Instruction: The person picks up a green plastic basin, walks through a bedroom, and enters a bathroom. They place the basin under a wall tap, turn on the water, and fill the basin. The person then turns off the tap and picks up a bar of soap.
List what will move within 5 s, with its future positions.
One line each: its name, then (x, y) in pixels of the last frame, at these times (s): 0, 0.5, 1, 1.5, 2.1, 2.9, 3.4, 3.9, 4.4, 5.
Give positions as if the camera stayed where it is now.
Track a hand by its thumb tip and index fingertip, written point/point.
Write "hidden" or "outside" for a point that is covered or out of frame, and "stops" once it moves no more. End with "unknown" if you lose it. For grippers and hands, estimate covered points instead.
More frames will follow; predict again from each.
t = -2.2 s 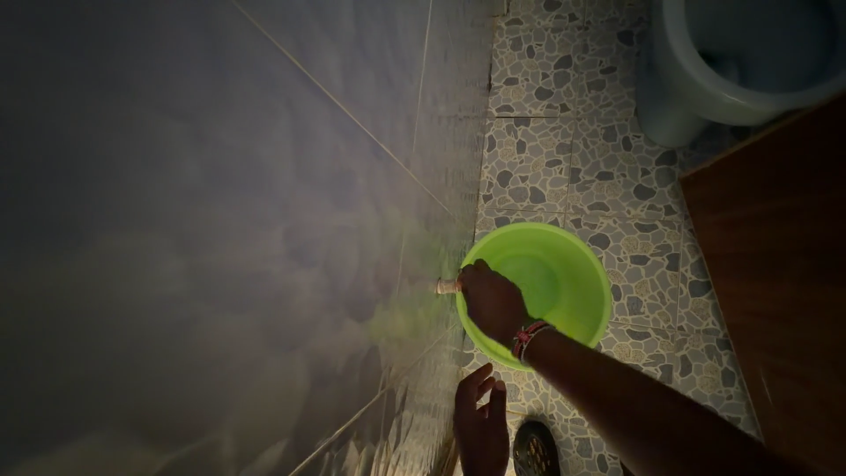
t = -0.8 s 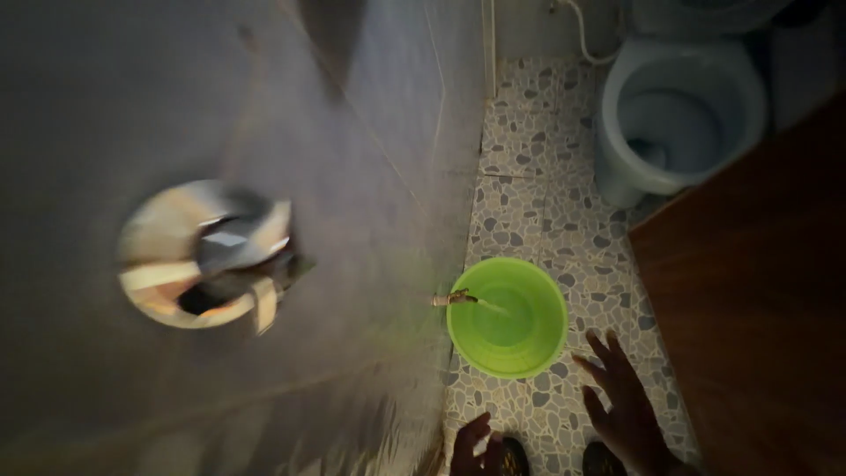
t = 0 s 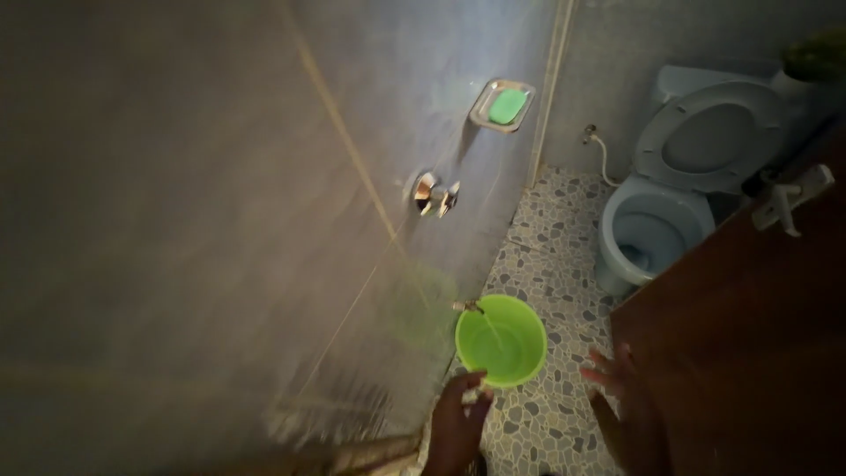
left hand: (489, 394)/(482, 371) (470, 398)/(421, 365) (533, 434)/(430, 386) (461, 414)/(450, 380) (430, 422)/(443, 390) (429, 423)/(443, 390) (433, 422)/(447, 391) stops
right hand: (594, 394)/(586, 374) (598, 393)/(632, 348) (545, 432)/(646, 377) (618, 420)/(678, 372) (628, 433)/(671, 376) (623, 439)/(661, 375) (621, 435)/(655, 374) (613, 433)/(653, 374) (626, 417)/(650, 369) (625, 417)/(647, 370)

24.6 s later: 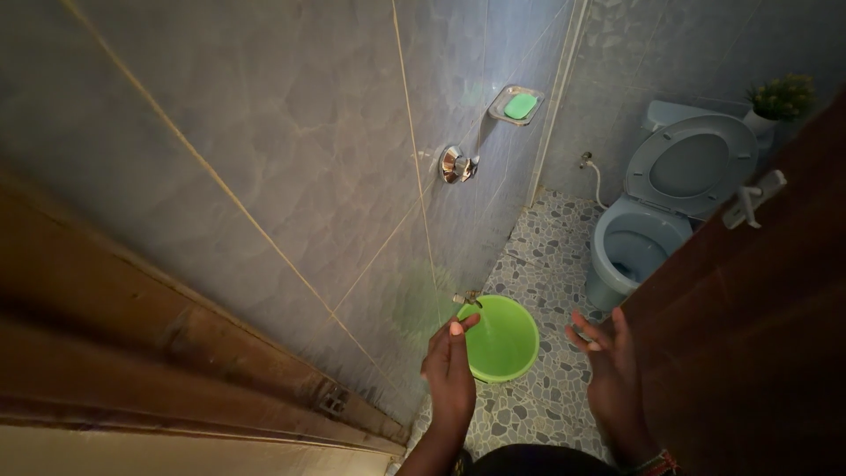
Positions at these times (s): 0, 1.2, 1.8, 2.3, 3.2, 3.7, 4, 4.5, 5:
left hand: (455, 326)/(473, 321) (456, 330)/(475, 326) (455, 330)/(473, 323) (454, 327)/(472, 321) (454, 327)/(473, 321) (456, 328)/(475, 322) (461, 328)/(479, 323) (490, 331)/(506, 327) (495, 325)/(507, 326)
right hand: (595, 339)/(614, 310) (588, 347)/(604, 317) (590, 344)/(608, 315) (590, 342)/(611, 312) (593, 344)/(612, 313) (595, 343)/(614, 313) (600, 346)/(620, 316) (644, 354)/(653, 322) (673, 341)/(661, 316)

